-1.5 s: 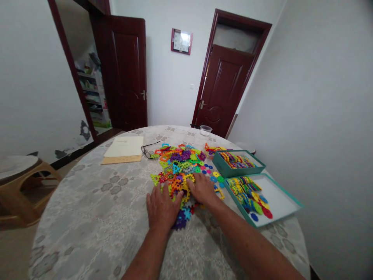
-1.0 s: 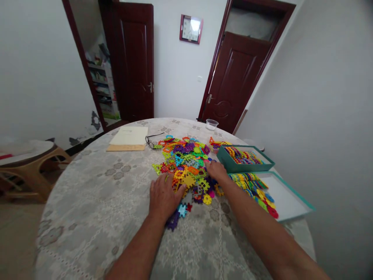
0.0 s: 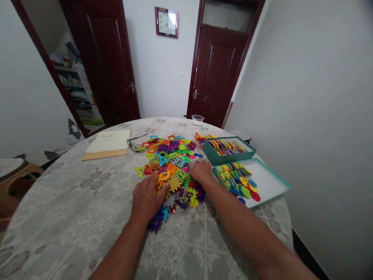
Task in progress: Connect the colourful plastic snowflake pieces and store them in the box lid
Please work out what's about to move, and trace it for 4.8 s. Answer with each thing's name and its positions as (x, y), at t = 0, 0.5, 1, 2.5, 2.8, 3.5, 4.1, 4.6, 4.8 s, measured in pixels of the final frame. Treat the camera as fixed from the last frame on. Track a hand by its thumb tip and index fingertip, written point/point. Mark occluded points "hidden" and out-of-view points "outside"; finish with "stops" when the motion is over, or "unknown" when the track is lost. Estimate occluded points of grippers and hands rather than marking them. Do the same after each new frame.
stack of lime green, purple and blue plastic pieces: hidden hidden hidden hidden hidden (170, 188) (168, 204) (175, 207) (175, 209)
left hand: (165, 185)/(159, 178) (165, 184)/(159, 177) (165, 185)/(159, 177) (173, 222)/(176, 191) (183, 210)/(181, 185) (168, 194)/(168, 177) (163, 207)/(162, 202) (171, 213)/(175, 198) (171, 214)/(171, 209)
right hand: (189, 165)/(195, 166) (194, 174)/(198, 172) (191, 193)/(194, 180) (189, 196)/(186, 182) (195, 189)/(191, 177) (194, 196)/(185, 190) (179, 214)/(179, 212) (182, 202)/(181, 207) (181, 205)/(178, 209)

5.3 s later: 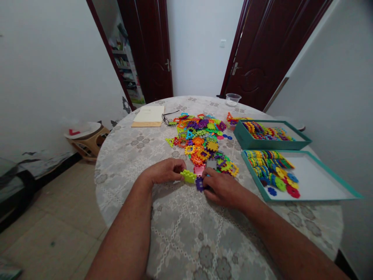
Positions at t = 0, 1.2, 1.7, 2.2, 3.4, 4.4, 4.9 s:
stack of lime green, purple and blue plastic pieces: (189, 177) (196, 178) (193, 177) (194, 178) (201, 180) (208, 175) (275, 120)
left hand: (185, 180)/(184, 176) (190, 182)/(193, 179) (190, 183)/(194, 177) (189, 183)/(194, 170) (196, 188)/(197, 176) (199, 180)/(203, 171) (194, 166)/(195, 165)
right hand: (206, 190)/(203, 189) (217, 175)/(211, 162) (216, 164)/(214, 164) (204, 178)/(203, 180) (213, 173)/(212, 175) (210, 179)/(210, 174) (276, 119)/(279, 119)

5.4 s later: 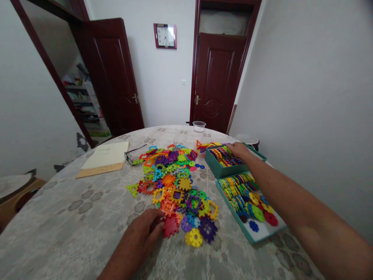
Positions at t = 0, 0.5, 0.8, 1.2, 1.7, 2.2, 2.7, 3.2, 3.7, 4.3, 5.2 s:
stack of yellow, purple and red plastic pieces: hidden hidden hidden hidden (184, 223) (180, 225) (181, 231) (180, 238) (181, 237) (183, 238) (176, 234)
left hand: (162, 223)/(165, 220) (163, 225)/(168, 213) (165, 226)/(170, 212) (172, 230)/(173, 214) (177, 227)/(181, 222) (175, 229)/(178, 222) (175, 241)/(176, 238) (175, 245)/(176, 241) (175, 245)/(181, 229) (174, 245)/(178, 241) (169, 242)/(174, 237)
right hand: (227, 146)/(230, 150) (222, 153)/(220, 152) (202, 214)/(199, 200) (199, 218)/(193, 206) (190, 225)/(185, 226) (198, 214)/(193, 212) (203, 228)/(192, 219) (208, 221)/(203, 220) (189, 236)/(184, 234) (213, 263)/(206, 248) (196, 235)/(187, 229)

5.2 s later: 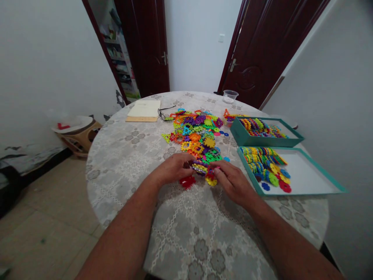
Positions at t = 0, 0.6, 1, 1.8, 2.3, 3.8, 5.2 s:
stack of yellow, purple and red plastic pieces: (199, 168) (189, 151) (190, 156) (198, 177) (197, 176) (265, 121) hidden
left hand: (193, 172)/(197, 170) (190, 157)/(189, 150) (190, 162)/(190, 158) (191, 180)/(196, 176) (192, 181)/(196, 180) (197, 167)/(198, 169) (199, 171)/(201, 170)
right hand: (215, 171)/(208, 167) (188, 190)/(190, 183) (208, 173)/(207, 176) (206, 173)/(204, 180) (200, 182)/(198, 175) (265, 121)/(269, 124) (207, 175)/(209, 168)

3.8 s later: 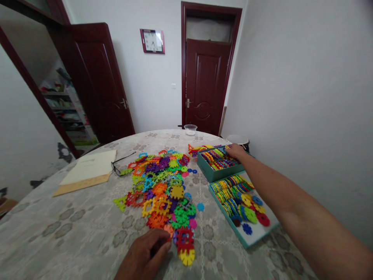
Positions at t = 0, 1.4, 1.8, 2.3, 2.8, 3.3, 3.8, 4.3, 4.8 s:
stack of red, green and mustard plastic pieces: (185, 238) (184, 237) (176, 245) (171, 249) (175, 250) (174, 252) (174, 255) (174, 255) (174, 252)
left hand: (169, 243)/(171, 244) (172, 251)/(174, 245) (172, 254)/(175, 236) (169, 257)/(173, 254) (170, 261)/(176, 238) (169, 261)/(169, 258) (171, 265)/(167, 260) (171, 263)/(170, 258) (172, 260)/(172, 254)
right hand: (226, 150)/(230, 151) (183, 251)/(185, 233) (177, 268)/(173, 243) (191, 216)/(187, 201) (192, 239)/(186, 237) (184, 225)/(178, 210) (177, 196)/(179, 187) (190, 212)/(194, 213) (192, 223)/(187, 211)

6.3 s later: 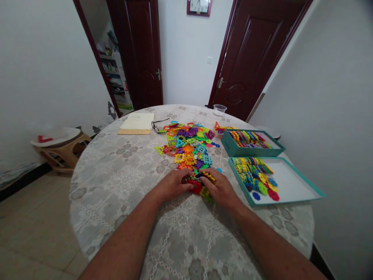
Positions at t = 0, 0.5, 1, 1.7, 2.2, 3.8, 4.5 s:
stack of red, green and mustard plastic pieces: (197, 184) (195, 188) (193, 186) (192, 182) (197, 181) (261, 137) hidden
left hand: (193, 188)/(194, 183) (193, 194)/(194, 186) (191, 192)/(192, 182) (191, 190)/(198, 178) (193, 186)/(196, 173) (190, 172)/(190, 175) (191, 176)/(192, 175)
right hand: (202, 177)/(198, 174) (204, 177)/(200, 176) (201, 179)/(195, 177) (193, 190)/(190, 179) (198, 187)/(196, 179) (261, 136)/(264, 134) (224, 170)/(222, 168)

